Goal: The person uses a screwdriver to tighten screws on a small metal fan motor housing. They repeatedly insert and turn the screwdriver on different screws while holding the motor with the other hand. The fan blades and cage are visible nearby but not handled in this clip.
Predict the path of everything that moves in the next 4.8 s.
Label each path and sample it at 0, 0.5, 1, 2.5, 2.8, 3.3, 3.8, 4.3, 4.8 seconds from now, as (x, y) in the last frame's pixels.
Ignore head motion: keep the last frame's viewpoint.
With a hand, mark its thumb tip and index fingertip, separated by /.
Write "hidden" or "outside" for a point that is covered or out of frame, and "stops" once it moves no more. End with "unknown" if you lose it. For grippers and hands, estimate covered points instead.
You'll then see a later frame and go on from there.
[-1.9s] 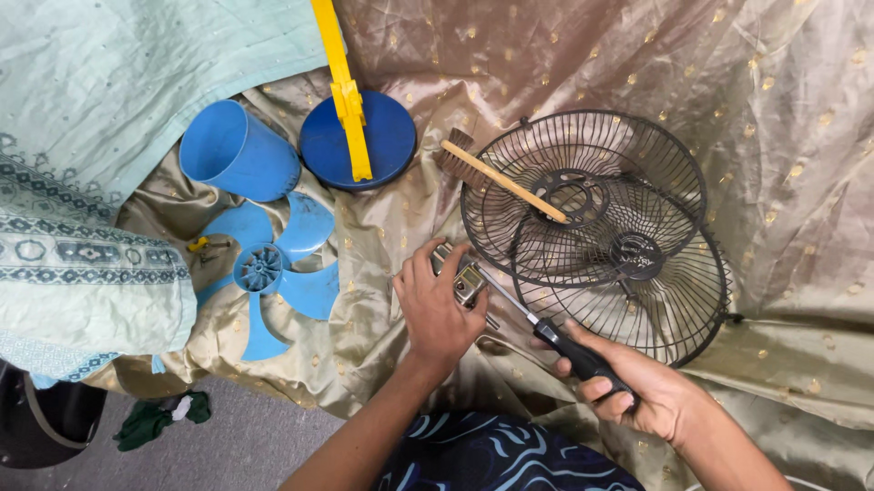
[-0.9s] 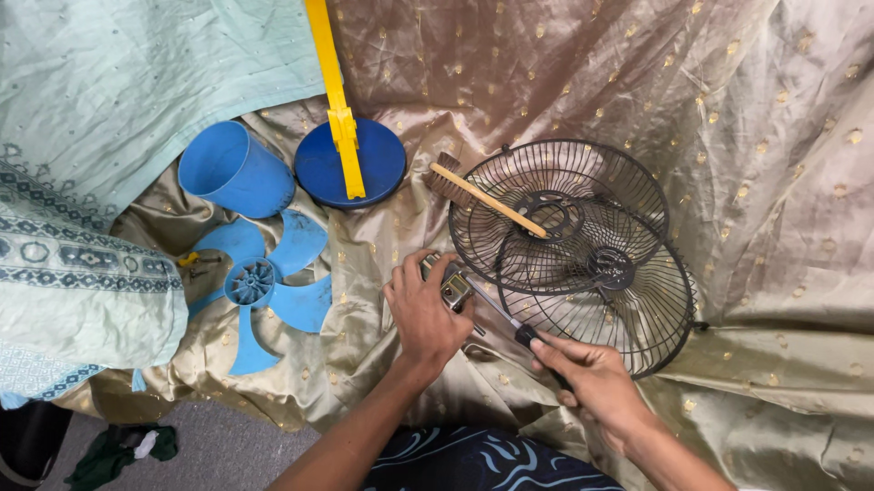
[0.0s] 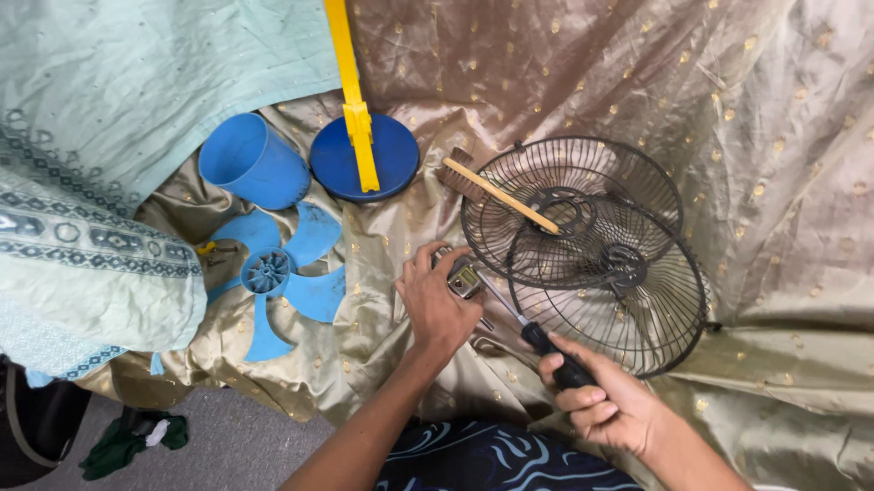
black-handled screwdriver: (539, 341) (545, 327) (543, 317) (544, 367) stops
metal fan motor: (459, 277) (460, 275) (461, 279) (451, 277) (446, 279) (499, 312) (519, 330) (505, 317) (502, 325)
left hand: (479, 296)/(467, 253) (483, 296)/(472, 248) (482, 303)/(473, 258) (394, 275)/(393, 254) (403, 279)/(403, 272) (406, 298)/(401, 267) (406, 283)/(387, 281) (371, 273)/(354, 276) (470, 253)/(460, 261)
right hand: (550, 345)/(527, 348) (550, 355)/(556, 316) (550, 330)/(549, 302) (491, 297)/(486, 278) (459, 327)/(440, 243) (492, 351)/(526, 278) (503, 366)/(550, 298) (500, 353)/(533, 284) (534, 275)/(537, 252)

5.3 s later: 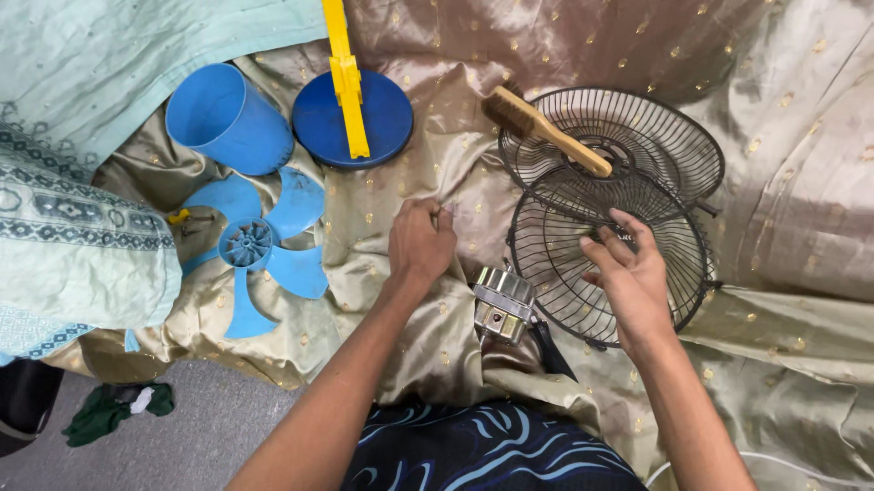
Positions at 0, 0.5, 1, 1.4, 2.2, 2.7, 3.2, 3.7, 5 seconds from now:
long thin screw: hidden hidden hidden hidden (410, 224) (437, 218) (470, 210) (478, 235) (507, 249)
left hand: (446, 211)/(440, 214) (447, 220)/(451, 240) (416, 222)/(416, 228) (410, 230)/(405, 230) (420, 225)/(415, 218) (437, 223)/(430, 215) (456, 220)/(450, 211) (464, 243)/(453, 236) (492, 254)/(478, 259)
right hand: (588, 245)/(614, 215) (544, 276)/(536, 266) (508, 275)/(506, 252) (444, 274)/(473, 263) (470, 191)/(475, 175) (456, 195)/(460, 185) (484, 218)/(486, 210) (492, 234)/(500, 226) (525, 255)/(529, 246)

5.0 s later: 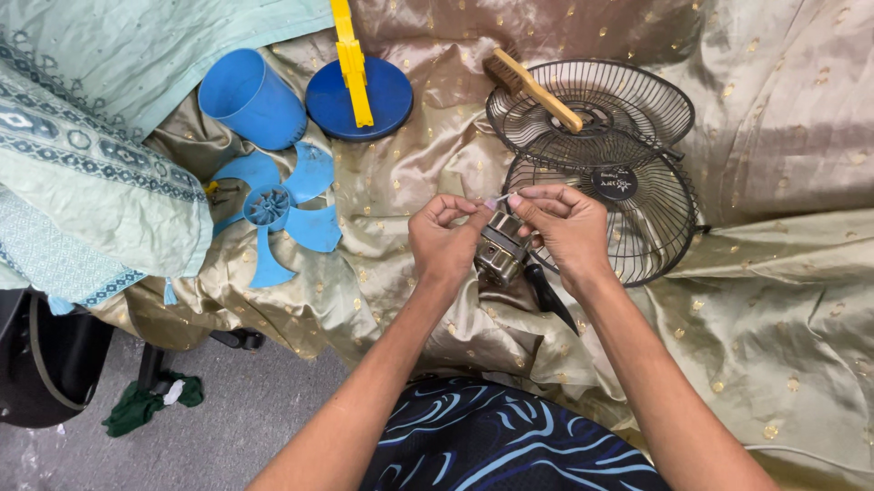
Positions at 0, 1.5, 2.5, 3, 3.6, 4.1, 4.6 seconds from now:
left hand: (489, 206)/(477, 212) (500, 209)/(483, 206) (491, 205)/(465, 213) (492, 202)/(469, 211) (491, 199)/(464, 210) (500, 192)/(478, 204) (506, 201)/(499, 192)
right hand: (517, 200)/(521, 196) (521, 220)/(520, 204) (522, 220)/(515, 207) (514, 213)/(512, 199) (522, 212)/(506, 196) (519, 184)/(512, 182) (520, 187)/(514, 191)

